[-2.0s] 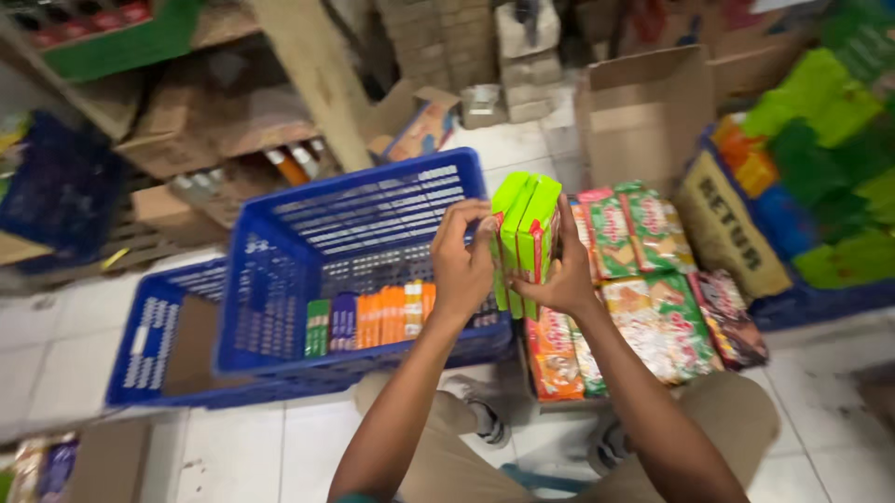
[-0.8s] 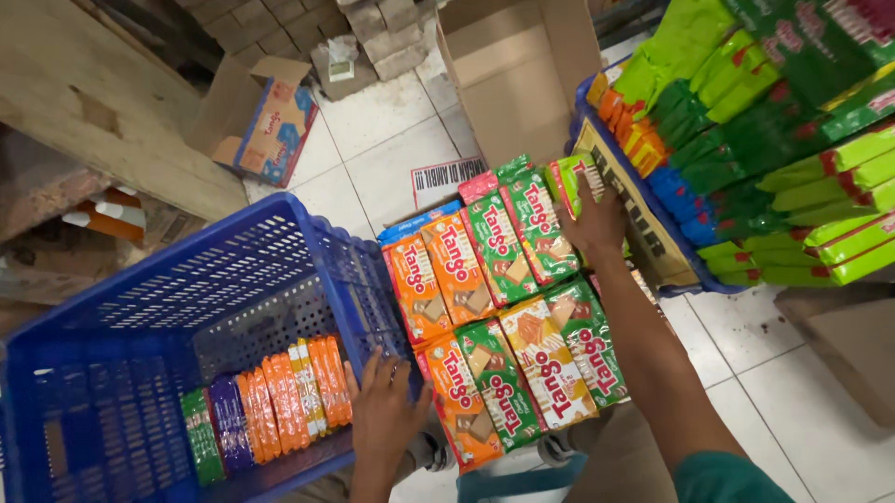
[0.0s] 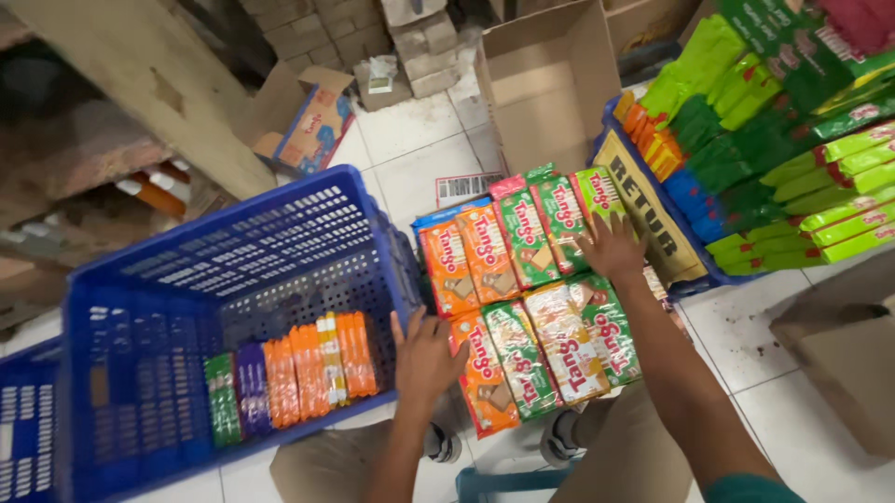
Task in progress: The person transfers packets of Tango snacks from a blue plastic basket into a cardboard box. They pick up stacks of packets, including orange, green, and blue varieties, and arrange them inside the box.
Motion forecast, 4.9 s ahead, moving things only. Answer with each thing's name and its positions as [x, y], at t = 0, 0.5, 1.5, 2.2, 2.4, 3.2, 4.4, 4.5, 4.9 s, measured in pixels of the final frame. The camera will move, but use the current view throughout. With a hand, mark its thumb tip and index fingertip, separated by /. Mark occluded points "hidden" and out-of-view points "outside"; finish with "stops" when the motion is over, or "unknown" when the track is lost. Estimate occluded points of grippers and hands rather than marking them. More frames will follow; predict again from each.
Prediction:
orange Tango packet stack: [357, 355] [357, 355] [363, 352] [336, 313] [295, 296] [485, 362] [486, 357] [477, 367] [480, 362]
large blue plastic basket: [238, 333] [238, 333] [261, 308] [251, 304] [251, 318] stops
left hand: [469, 349]/[450, 332] [430, 322]/[429, 311] [362, 311]/[356, 310] [346, 310]/[318, 279] [288, 312]/[248, 277] [447, 436]/[414, 387] [419, 475]/[414, 454] [381, 456]/[375, 442] [316, 353]/[310, 341]
right hand: [575, 237]/[591, 208] [412, 310]/[399, 297] [369, 324]/[368, 317] [365, 327]/[371, 317] [359, 335]/[366, 312] [481, 420]/[496, 351] [459, 376]/[479, 330] [451, 365]/[448, 330] [376, 366]/[382, 357]

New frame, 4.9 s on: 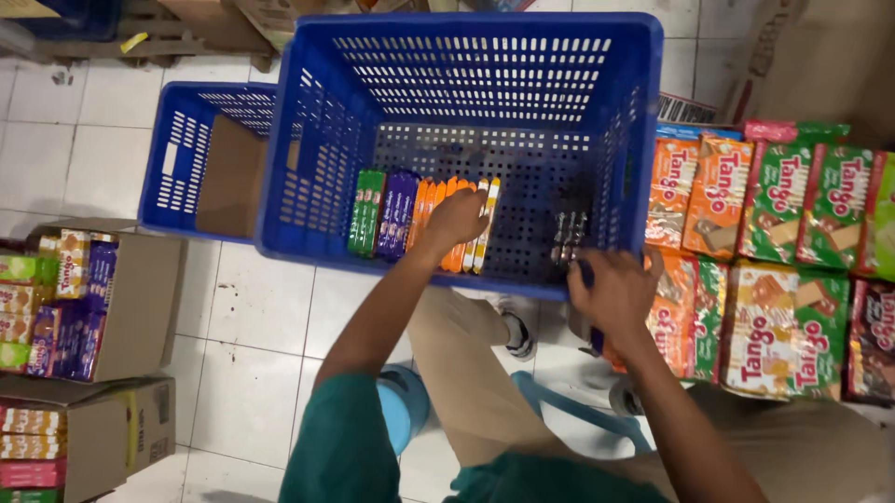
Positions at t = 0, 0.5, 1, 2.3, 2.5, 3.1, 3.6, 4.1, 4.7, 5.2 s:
dark brown Tango packet stack: [568, 233] [570, 231] [560, 235] [765, 347] [756, 333] [711, 316] stops
yellow and white Tango packet: [488, 224] [488, 224] [488, 224] [488, 224] [488, 224] [488, 224] [488, 224] [488, 224] [487, 226] [514, 205]
large blue plastic basket: [461, 156] [465, 142] [467, 134] [473, 184] [473, 184] [473, 184] [473, 184] [468, 166] [469, 145] [459, 143]
left hand: [490, 224]/[485, 208] [586, 218]/[590, 193] [585, 207]/[562, 185] [689, 408]/[669, 355] [638, 419]/[620, 379] [586, 421]/[570, 391] [585, 412]/[570, 383] [512, 239]/[507, 232] [493, 227]/[489, 224] [525, 209]/[504, 205]
right hand: [573, 271]/[581, 266] [575, 262]/[582, 259] [573, 262]/[583, 254] [740, 396]/[816, 348] [723, 359]/[791, 321] [671, 334]/[730, 310] [622, 339]/[654, 297] [562, 285]/[568, 272] [542, 267]/[560, 256] [538, 263]/[561, 242]

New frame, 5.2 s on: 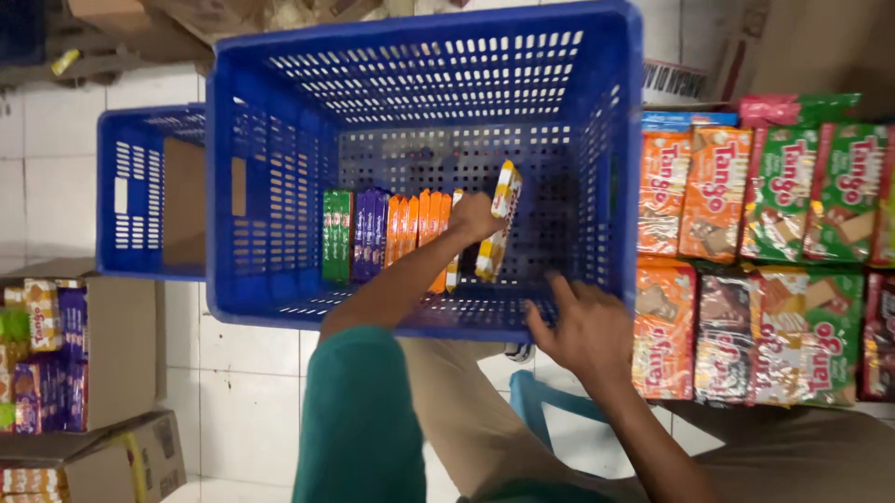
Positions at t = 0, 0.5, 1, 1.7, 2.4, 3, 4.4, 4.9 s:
yellow and white Tango packet: [498, 221] [602, 268] [845, 408] [776, 341] [784, 340] [784, 340] [784, 340] hidden
yellow and white Tango packet: [454, 245] [454, 245] [454, 245] [454, 245] [455, 242] [456, 240] [594, 286] [807, 431]
large blue plastic basket: [427, 175] [407, 187] [407, 187] [407, 187] [422, 182] [438, 180] [404, 197] [404, 197]
left hand: [511, 225]/[488, 221] [595, 297]/[571, 266] [762, 486]/[743, 449] [640, 488]/[632, 462] [495, 271]/[496, 262] [463, 249]/[469, 225] [563, 328]/[592, 321] outside
right hand: [528, 309]/[551, 283] [572, 370]/[668, 292] [795, 427]/outside [763, 355]/[782, 328] [545, 322]/[545, 311] [534, 305]/[551, 295] [752, 293]/[687, 256] [836, 488]/[883, 398]

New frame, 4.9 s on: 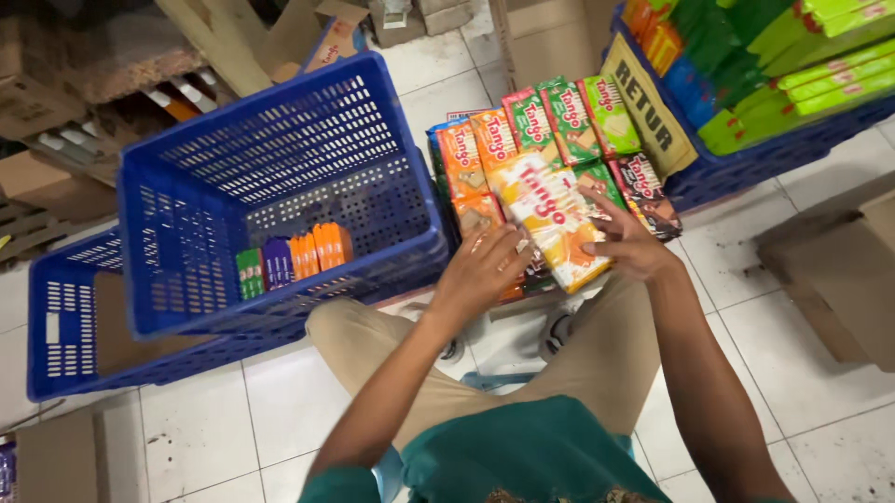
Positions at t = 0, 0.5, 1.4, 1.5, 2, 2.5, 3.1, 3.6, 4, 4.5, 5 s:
yellow and white Tango packet: [551, 221] [573, 220] stops
orange Tango packet stack: [330, 247] [330, 247] [330, 247] [330, 247] [330, 247] [334, 248] [322, 186] [486, 198] [636, 198] [612, 188] [611, 187]
large blue plastic basket: [280, 200] [280, 200] [297, 195] [297, 192] [305, 187] [302, 191] [284, 195] stops
left hand: [523, 265]/[534, 254] [487, 348]/[486, 330] [351, 254]/[350, 245] [328, 242]/[327, 232] [347, 265]/[328, 256] [337, 254]/[322, 239] [325, 190]/[303, 187] [483, 230]/[456, 184] [552, 288]/[537, 263] [531, 306]/[518, 288] [524, 308]/[517, 287]
right hand: [593, 255]/[590, 191] [574, 242]/[592, 197] [399, 250]/[396, 241] [374, 253]/[379, 246] [370, 242]/[391, 238] [369, 245]/[385, 237] [361, 234]/[373, 204] [526, 231]/[501, 225] [618, 231]/[664, 173] [596, 220]/[615, 180] [592, 215]/[615, 184]

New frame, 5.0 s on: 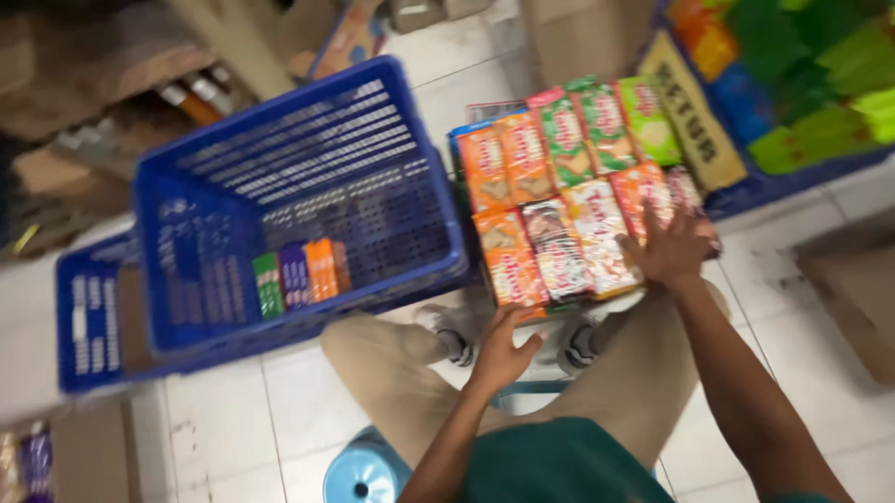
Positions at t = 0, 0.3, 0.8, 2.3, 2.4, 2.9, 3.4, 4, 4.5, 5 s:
orange Tango packet stack: [323, 268] [323, 268] [321, 273] [356, 187] [393, 179] [671, 190] [685, 184] [703, 193] hidden hidden
large blue plastic basket: [301, 212] [301, 212] [315, 202] [292, 207] [292, 207] [292, 207] [292, 207] [292, 207] [292, 207] [306, 191]
left hand: [543, 339]/[537, 316] [443, 291]/[437, 283] [313, 264]/[306, 256] [367, 199]/[298, 177] [412, 207]/[343, 177] [581, 317]/[550, 274] [558, 347]/[548, 322] [553, 342]/[548, 322] [377, 285]/[388, 278] [299, 270]/[288, 259]
right hand: [621, 239]/[648, 204] [509, 232]/[516, 220] [369, 274]/[388, 267] [371, 252]/[388, 178] [408, 267]/[417, 176] [657, 233]/[705, 173] [669, 206]/[692, 171] [652, 198]/[679, 172] [397, 263]/[400, 262] [348, 275]/[370, 265]

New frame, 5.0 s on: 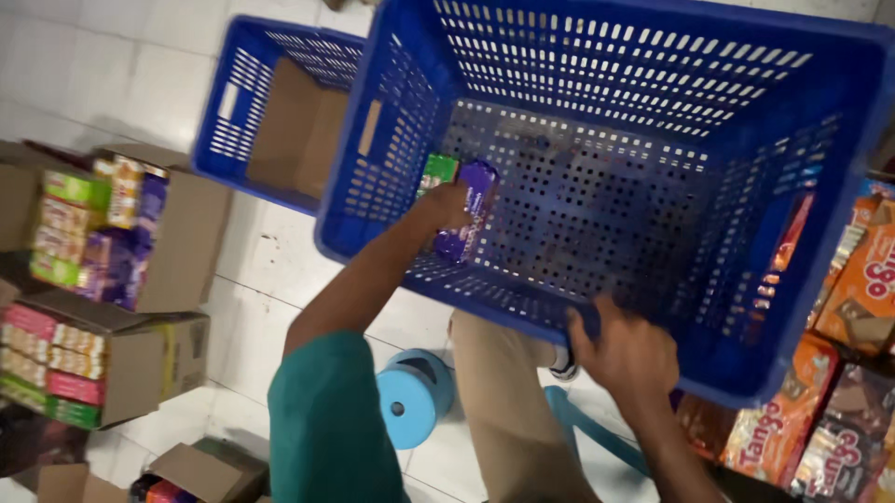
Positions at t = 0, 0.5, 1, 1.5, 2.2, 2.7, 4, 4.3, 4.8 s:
purple Tango packet stack: [468, 210] [472, 204] [507, 181] [690, 311] outside [867, 271] hidden hidden [861, 222]
green Tango packet stack: [438, 176] [438, 176] [438, 176] [438, 176] [438, 176] [438, 176] [433, 179] [439, 174] [468, 170]
large blue plastic basket: [594, 189] [573, 175] [581, 177] [601, 267] [577, 214] [594, 214] [562, 176] [554, 162] [571, 173]
left hand: [478, 222]/[468, 195] [490, 231]/[460, 175] [525, 196]/[485, 127] [718, 386]/[624, 241] [691, 409]/[675, 377] [718, 429]/[676, 395] [445, 211]/[423, 168] [460, 217]/[452, 173] [481, 183]/[470, 116]
right hand: [573, 327]/[598, 320] [569, 318]/[596, 308] [575, 309]/[609, 296] [657, 423]/[778, 330] outside [798, 293]/[893, 263] [559, 309]/[583, 321] [553, 306]/[577, 304] [551, 298]/[575, 298]

